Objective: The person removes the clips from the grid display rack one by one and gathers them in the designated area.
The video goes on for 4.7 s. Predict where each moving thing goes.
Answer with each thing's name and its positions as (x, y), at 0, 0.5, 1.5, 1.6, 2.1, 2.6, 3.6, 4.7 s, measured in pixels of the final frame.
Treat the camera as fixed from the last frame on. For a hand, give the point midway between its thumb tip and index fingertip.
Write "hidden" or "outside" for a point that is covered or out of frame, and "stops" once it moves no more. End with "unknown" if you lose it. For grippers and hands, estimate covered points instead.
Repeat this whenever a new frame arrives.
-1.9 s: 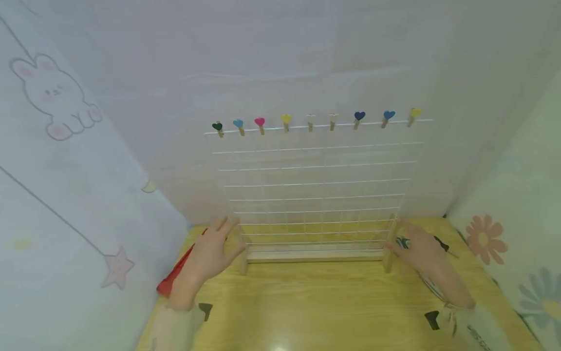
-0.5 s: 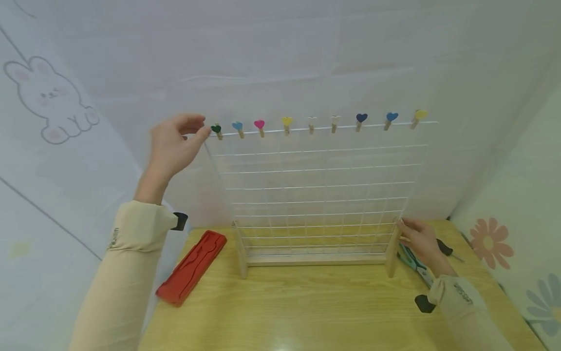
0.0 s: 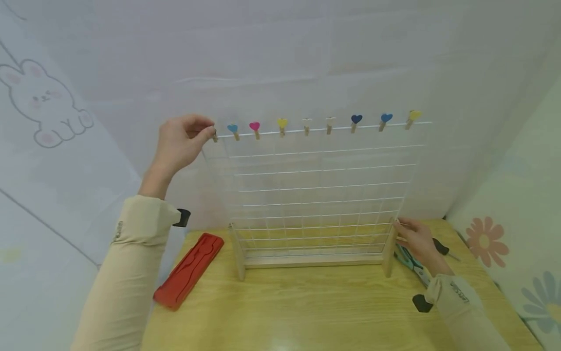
dark green heart clip: (214, 135) (215, 135) (212, 174) (215, 185) (223, 234) (232, 263) (245, 289) (250, 289)
left hand: (207, 128) (208, 127) (204, 168) (206, 179) (214, 226) (223, 259) (236, 287) (241, 289)

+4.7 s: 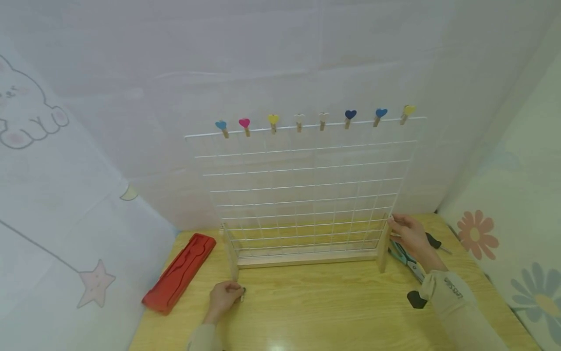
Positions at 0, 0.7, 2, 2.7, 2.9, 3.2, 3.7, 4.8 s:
light blue heart clip: (223, 128) (223, 128) (223, 128) (223, 128) (223, 128) (223, 128) (224, 128) (219, 117)
left hand: (234, 290) (232, 289) (220, 194) (204, 127) (204, 118) (212, 118) (218, 121) (213, 111)

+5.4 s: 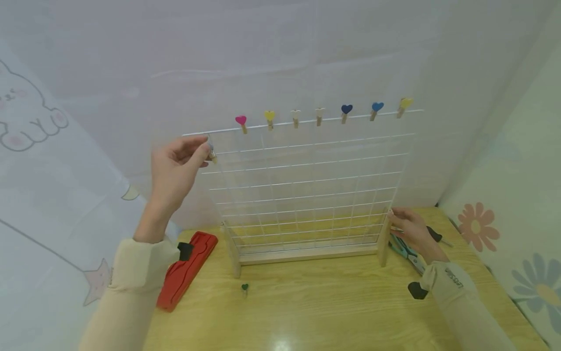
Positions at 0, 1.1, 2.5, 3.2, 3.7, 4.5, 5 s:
light blue heart clip: (211, 153) (213, 233) (230, 279) (236, 289) stops
left hand: (203, 144) (207, 226) (223, 273) (229, 285) (229, 286) (224, 282) (224, 268)

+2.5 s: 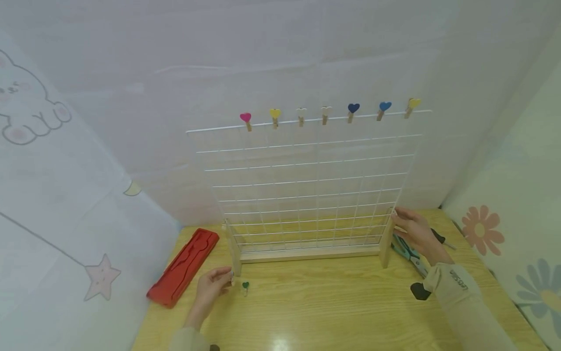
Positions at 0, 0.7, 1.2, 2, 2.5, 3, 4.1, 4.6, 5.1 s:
light blue heart clip: (231, 278) (237, 288) stops
left hand: (224, 271) (230, 283) (230, 284) (225, 280) (226, 266) (224, 226) (228, 150) (225, 110) (242, 116)

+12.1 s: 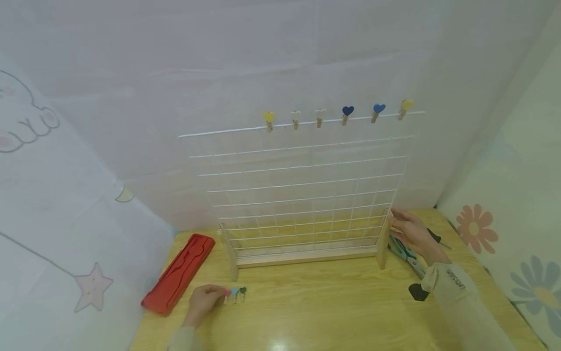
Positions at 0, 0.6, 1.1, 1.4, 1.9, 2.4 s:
left hand: (216, 292) (211, 280) (222, 241) (227, 219) (232, 181) (242, 132)

